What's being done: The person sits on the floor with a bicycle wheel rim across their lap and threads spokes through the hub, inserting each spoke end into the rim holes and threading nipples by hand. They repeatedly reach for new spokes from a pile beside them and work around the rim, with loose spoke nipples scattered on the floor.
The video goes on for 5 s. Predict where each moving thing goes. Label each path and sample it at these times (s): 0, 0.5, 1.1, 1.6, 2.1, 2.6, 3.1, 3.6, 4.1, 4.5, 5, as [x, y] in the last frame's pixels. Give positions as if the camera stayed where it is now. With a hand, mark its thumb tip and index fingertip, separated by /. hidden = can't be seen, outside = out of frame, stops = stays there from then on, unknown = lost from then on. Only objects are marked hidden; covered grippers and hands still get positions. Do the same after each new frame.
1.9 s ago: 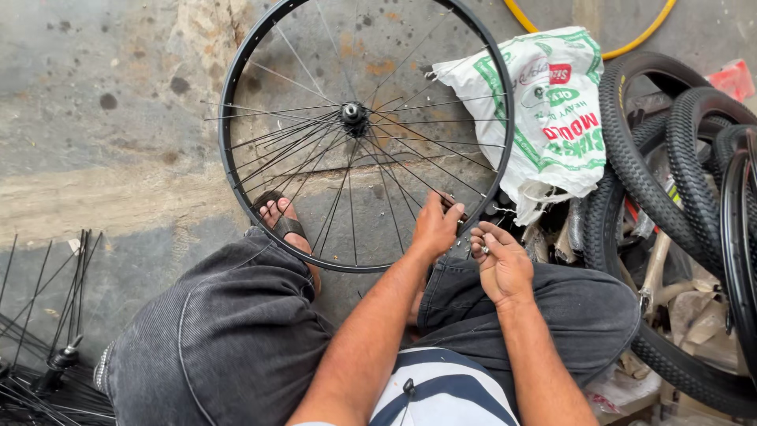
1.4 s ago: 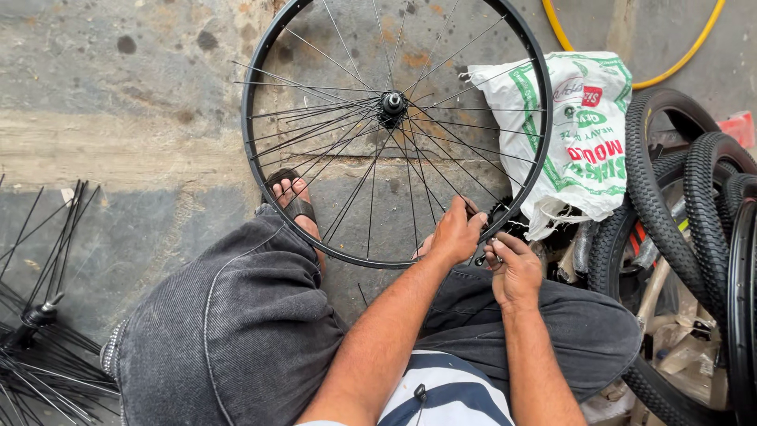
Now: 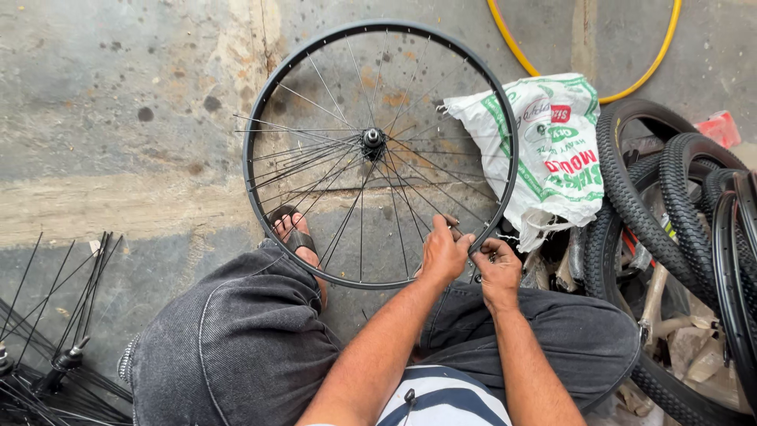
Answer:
black spoked bicycle wheel: [380, 151] [377, 151] [376, 151] [376, 152] [376, 152] [376, 151] [380, 134] [381, 134] [381, 138] [369, 155] [366, 155]
left hand: [471, 237]/[451, 222] [469, 235]/[449, 219] [464, 235]/[444, 214] [466, 235]/[444, 214] [466, 236]/[443, 214] [467, 234]/[442, 214] [431, 209]/[407, 190] [446, 208]/[420, 184] [462, 223]/[459, 224] stops
right hand: [470, 246]/[477, 236] [471, 244]/[475, 238] [479, 246]/[476, 237] [482, 245]/[479, 235] [478, 237]/[471, 234] [476, 238]/[469, 231] [492, 207]/[486, 202] [493, 205]/[488, 199] [506, 187]/[500, 182] [495, 233]/[498, 227] [480, 246]/[493, 239]

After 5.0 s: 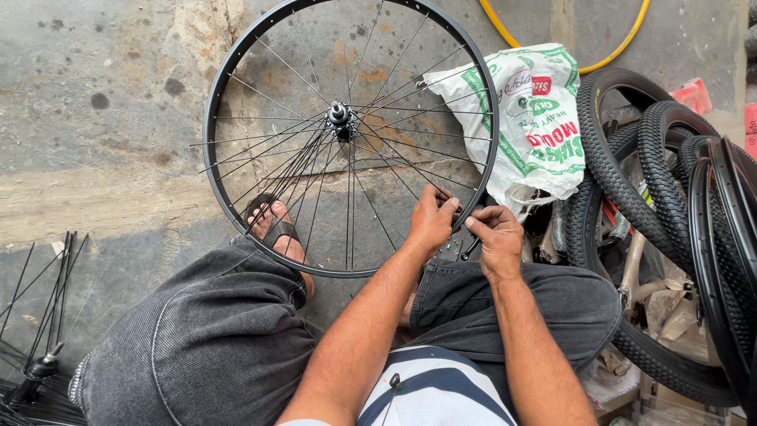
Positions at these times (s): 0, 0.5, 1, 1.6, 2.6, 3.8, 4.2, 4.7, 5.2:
black spoked bicycle wheel: [348, 130] [348, 130] [347, 129] [343, 124] [337, 116] [339, 112] stops
left hand: [454, 200]/[448, 196] [453, 198]/[447, 196] [451, 201]/[445, 199] [445, 195]/[435, 191] [436, 183]/[416, 174] [434, 188]/[431, 184] [440, 189]/[436, 185] [440, 194]/[440, 187] [356, 115]/[352, 109]
right hand: [467, 219]/[480, 212] [468, 218]/[480, 213] [464, 220]/[476, 215] [452, 208]/[457, 200] [441, 196]/[445, 185] [450, 188]/[454, 178] [455, 187]/[459, 178] [455, 187]/[460, 178] [457, 178]/[462, 171]

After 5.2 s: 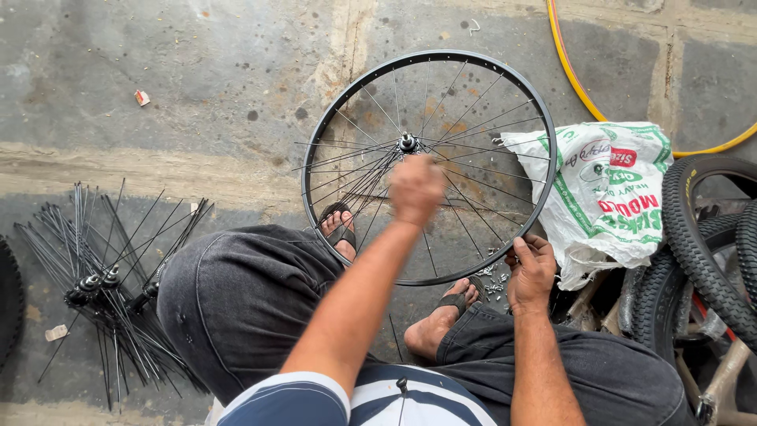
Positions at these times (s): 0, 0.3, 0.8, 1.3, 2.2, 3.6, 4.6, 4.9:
black spoked bicycle wheel: [425, 163] [425, 162] [424, 162] [423, 160] [422, 161] [437, 173] stops
left hand: [435, 167]/[433, 162] [382, 172]/[383, 166] [386, 175]/[378, 155] [382, 195]/[381, 183] [431, 221]/[425, 220] [516, 261]/[511, 260] stops
right hand: [520, 241]/[527, 236] [518, 241]/[524, 237] [519, 239]/[525, 235] [518, 236]/[522, 233] [518, 236]/[520, 233] [545, 288]/[545, 283] [534, 288]/[535, 281] [521, 283]/[527, 274]

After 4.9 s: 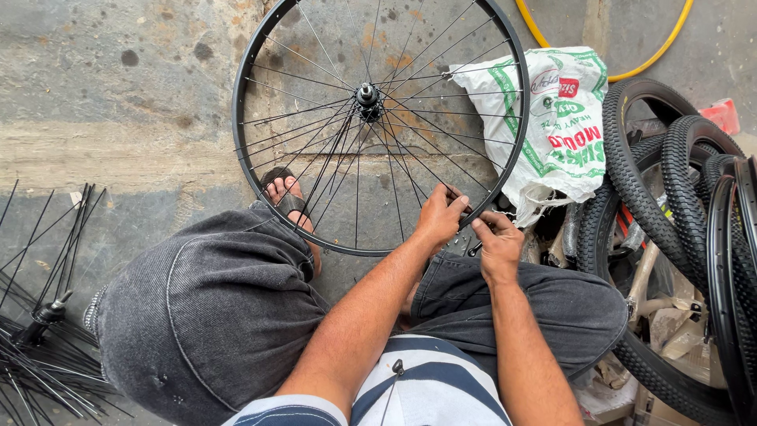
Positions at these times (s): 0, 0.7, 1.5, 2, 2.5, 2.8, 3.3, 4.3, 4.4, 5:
black spoked bicycle wheel: [377, 111] [377, 108] [369, 99] [367, 100] [366, 99] [363, 100] [363, 100] [361, 94] stops
left hand: [464, 199]/[459, 198] [463, 202]/[454, 196] [454, 188]/[436, 173] [450, 186]/[429, 171] [441, 187]/[442, 177] [442, 197]/[444, 192] [443, 195]/[440, 191] [442, 192]/[435, 190] [444, 189]/[438, 186] [401, 159]/[384, 154]
right hand: [472, 220]/[477, 211] [474, 211]/[481, 205] [457, 201]/[461, 193] [454, 201]/[458, 192] [450, 200]/[453, 195] [448, 202]/[452, 195] [446, 203]/[450, 194] [457, 207]/[453, 196] [456, 205]/[451, 195] [457, 188]/[451, 181]

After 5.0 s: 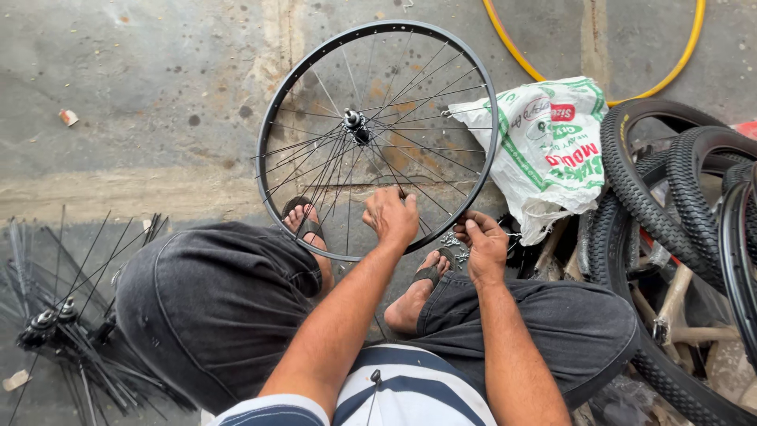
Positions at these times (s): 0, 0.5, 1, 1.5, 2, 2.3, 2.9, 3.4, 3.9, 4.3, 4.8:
black spoked bicycle wheel: [374, 137] [375, 136] [396, 143] [403, 147] [404, 147] [405, 147] [405, 146] [402, 139] [396, 135] stops
left hand: [413, 194]/[400, 192] [412, 222]/[405, 222] [465, 221]/[458, 215] [478, 226]/[470, 218] [485, 228]/[477, 221] [488, 228]/[479, 222] [487, 230]/[479, 219] [481, 226]/[465, 212] [473, 214]/[457, 199] [463, 225]/[464, 219] [470, 223]/[470, 219]
right hand: [470, 220]/[464, 213] [473, 221]/[470, 213] [511, 250]/[507, 245] [498, 250]/[499, 244] [493, 252]/[498, 249] [497, 248]/[502, 246] [498, 244]/[502, 244] [485, 240]/[488, 232] [480, 232]/[483, 226] [471, 228]/[475, 224] [470, 230]/[478, 225]

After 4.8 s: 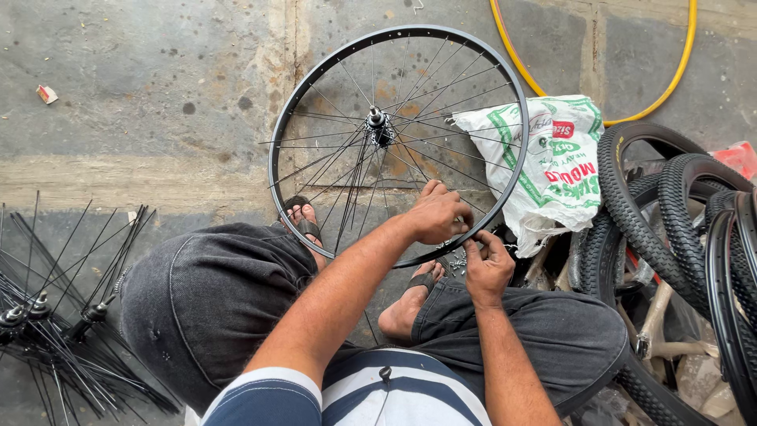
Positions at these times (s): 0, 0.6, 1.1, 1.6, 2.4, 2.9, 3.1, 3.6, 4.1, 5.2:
left hand: [467, 231]/[466, 226] [466, 229]/[463, 225] [467, 227]/[464, 224] [470, 226]/[464, 221] [369, 167]/[362, 159] [386, 189]/[376, 187] [395, 207]/[382, 204] [435, 234]/[428, 230] [461, 232]/[453, 225] [466, 217]/[453, 205]
right hand: [466, 238]/[474, 233] [466, 237]/[473, 232] [466, 236]/[474, 232] [468, 235]/[475, 229] [468, 231]/[475, 223] [462, 228]/[471, 218] [464, 229]/[471, 219] [483, 230]/[487, 220] [478, 270]/[474, 262] [494, 229]/[490, 221]

